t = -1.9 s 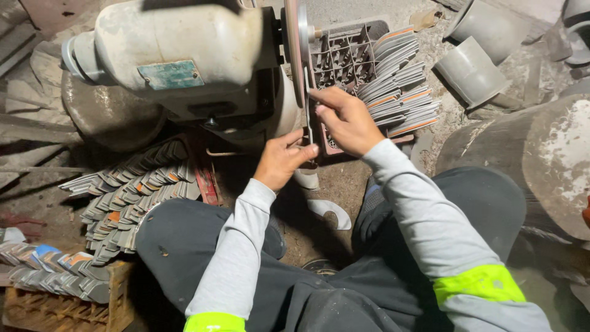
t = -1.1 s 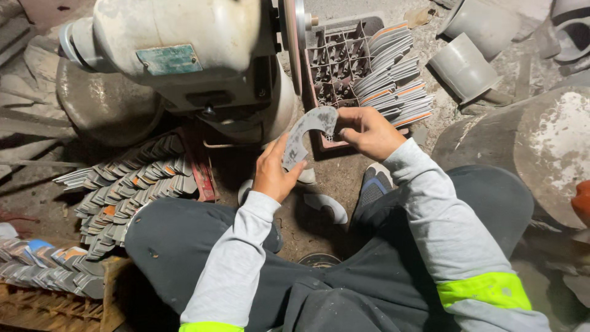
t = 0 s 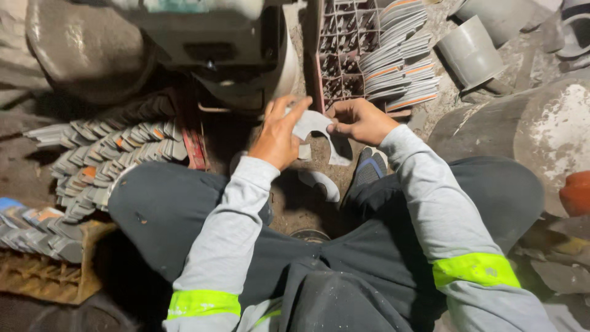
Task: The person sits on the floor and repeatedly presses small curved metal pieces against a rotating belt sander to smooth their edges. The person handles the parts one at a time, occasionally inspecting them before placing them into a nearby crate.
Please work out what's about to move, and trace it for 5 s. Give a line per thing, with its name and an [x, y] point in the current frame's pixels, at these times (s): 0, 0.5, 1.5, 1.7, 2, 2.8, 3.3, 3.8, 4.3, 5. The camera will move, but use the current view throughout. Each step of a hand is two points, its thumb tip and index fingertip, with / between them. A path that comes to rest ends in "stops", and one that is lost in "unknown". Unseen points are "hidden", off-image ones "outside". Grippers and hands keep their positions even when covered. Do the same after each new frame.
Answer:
curved gray metal piece with dark marks: [315, 123] [310, 177] [327, 181] stops
curved pale gray metal piece: [322, 181] [321, 172] [319, 150] [345, 140] [339, 70] [328, 84] [323, 59] [322, 48] [345, 89] [324, 41]
left hand: [292, 136]/[309, 98] [291, 135]/[289, 99] [306, 149]/[296, 117] [323, 168]/[332, 156] [331, 125]/[336, 116] [324, 133]/[318, 110] [323, 109]/[330, 94] [319, 77]/[323, 75] [317, 135]/[307, 102] [319, 76]/[323, 73]
right hand: [330, 130]/[327, 126] [325, 181]/[325, 172] [349, 132]/[332, 110] [371, 118]/[359, 102] [347, 71]/[359, 27] [344, 97]/[328, 67] [334, 81]/[323, 41] [330, 51]/[321, 13] [349, 101]/[337, 84] [330, 50]/[320, 14]

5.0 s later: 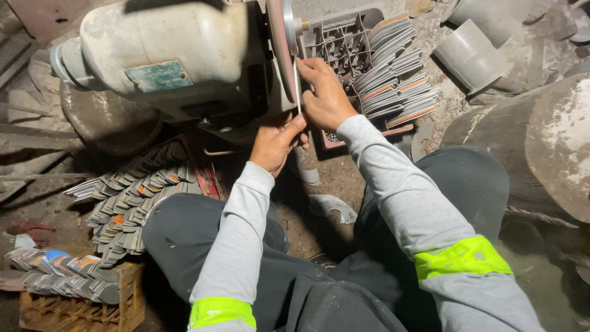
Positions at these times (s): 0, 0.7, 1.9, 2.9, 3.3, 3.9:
curved pale gray metal piece: [298, 92] [322, 128] [346, 147] [326, 132] [327, 152] [298, 94]
left hand: [301, 120]/[306, 115] [305, 172]/[291, 142] [322, 182]/[313, 155] [333, 191]/[324, 170] [325, 186]/[314, 139] [312, 122]/[307, 104]
right hand: [312, 91]/[297, 61] [342, 148]/[322, 119] [342, 173]/[326, 142] [337, 169]/[326, 137] [348, 138]/[340, 119] [316, 91]/[298, 62]

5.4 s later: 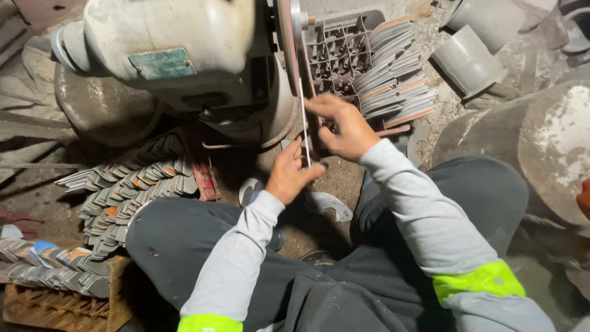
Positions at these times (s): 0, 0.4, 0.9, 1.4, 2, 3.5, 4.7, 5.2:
curved pale gray metal piece: [304, 122] [310, 140] [305, 158] [291, 166] [302, 193] [278, 224] [296, 221] [292, 229]
metal scraping knife: hidden hidden hidden hidden [417, 233] [342, 214] [352, 219] [344, 233]
left hand: [325, 166]/[316, 133] [306, 184]/[284, 139] [295, 183]/[299, 152] [297, 178]/[295, 175] [302, 182]/[306, 181] [286, 214]/[297, 214] [309, 220]/[313, 214] [305, 220]/[312, 221]
right hand: [323, 127]/[306, 103] [336, 146]/[325, 138] [337, 143]/[330, 140] [525, 152]/[513, 151] [409, 245]/[425, 245] [349, 241]/[341, 227] [361, 242]/[363, 234] [360, 256]/[351, 240]

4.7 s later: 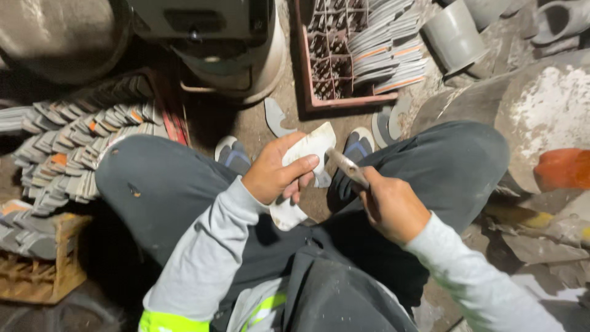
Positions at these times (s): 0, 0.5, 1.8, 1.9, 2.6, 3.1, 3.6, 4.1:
curved pale gray metal piece: [298, 166] [296, 172] [298, 166] [300, 172] [305, 172] [291, 163] [304, 162] [355, 123]
metal scraping knife: [350, 171] [342, 184] [342, 176] [352, 171] [347, 176] [476, 145] hidden hidden
left hand: [313, 165]/[315, 161] [312, 161]/[317, 165] [310, 158]/[312, 163] [311, 160]/[316, 168] [315, 171]/[307, 161] [290, 133]/[305, 148] [304, 148]/[311, 146] [363, 134]/[353, 98]
right hand: [360, 192]/[363, 184] [359, 205]/[351, 190] [356, 199]/[361, 193] [363, 195]/[366, 188] [361, 196]/[369, 191] [484, 181]/[477, 165] [466, 164]/[470, 165] [377, 92]/[377, 86]

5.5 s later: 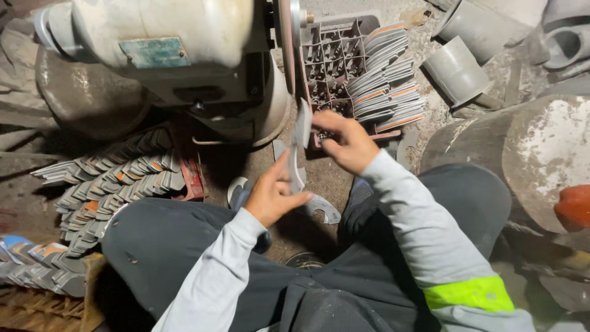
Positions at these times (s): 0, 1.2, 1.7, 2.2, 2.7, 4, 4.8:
curved pale gray metal piece: [300, 143] [316, 147] [298, 97] [302, 118] [320, 142] [297, 91] [308, 146]
left hand: [309, 194]/[289, 140] [300, 168]/[282, 138] [304, 139]/[306, 123] [306, 166]/[300, 141] [290, 173]/[284, 140] [306, 123]/[308, 115] [278, 179]/[271, 144]
right hand: [328, 140]/[305, 115] [319, 150]/[323, 142] [311, 94]/[302, 69] [324, 123]/[307, 97] [335, 130]/[330, 121] [313, 84]/[298, 54] [337, 147]/[326, 124]

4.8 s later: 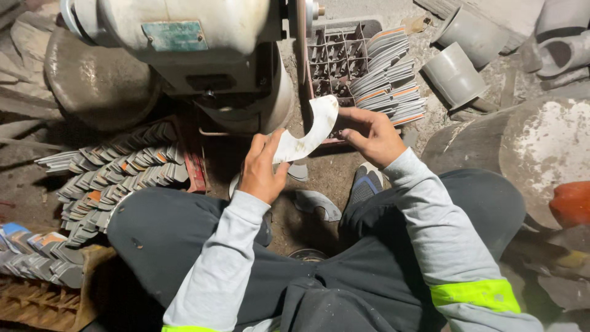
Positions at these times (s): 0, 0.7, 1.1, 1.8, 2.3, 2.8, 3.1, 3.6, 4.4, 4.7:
curved gray metal piece with dark marks: [319, 200] [319, 200] [319, 200] [319, 200] [319, 200] [307, 207] [290, 171] [289, 162] [342, 129] [392, 123]
curved pale gray metal piece: [315, 135] [304, 80] [305, 88] [307, 149] [309, 198] [306, 205] [292, 169] [292, 160] [345, 128] [392, 121]
left hand: [285, 166]/[280, 131] [312, 111]/[314, 109] [315, 135]/[317, 124] [283, 163]/[291, 142] [274, 147]/[264, 130] [278, 147]/[268, 129] [267, 142]/[247, 120] [278, 147]/[287, 136] [322, 155]/[295, 126] [319, 161]/[305, 138]
right hand: [343, 135]/[333, 113] [319, 78]/[308, 47] [324, 98]/[308, 64] [345, 140]/[335, 107] [319, 199]/[317, 191] [316, 215]/[316, 198] [295, 182]/[298, 174] [310, 185]/[300, 159] [342, 142]/[347, 131] [396, 116]/[407, 118]

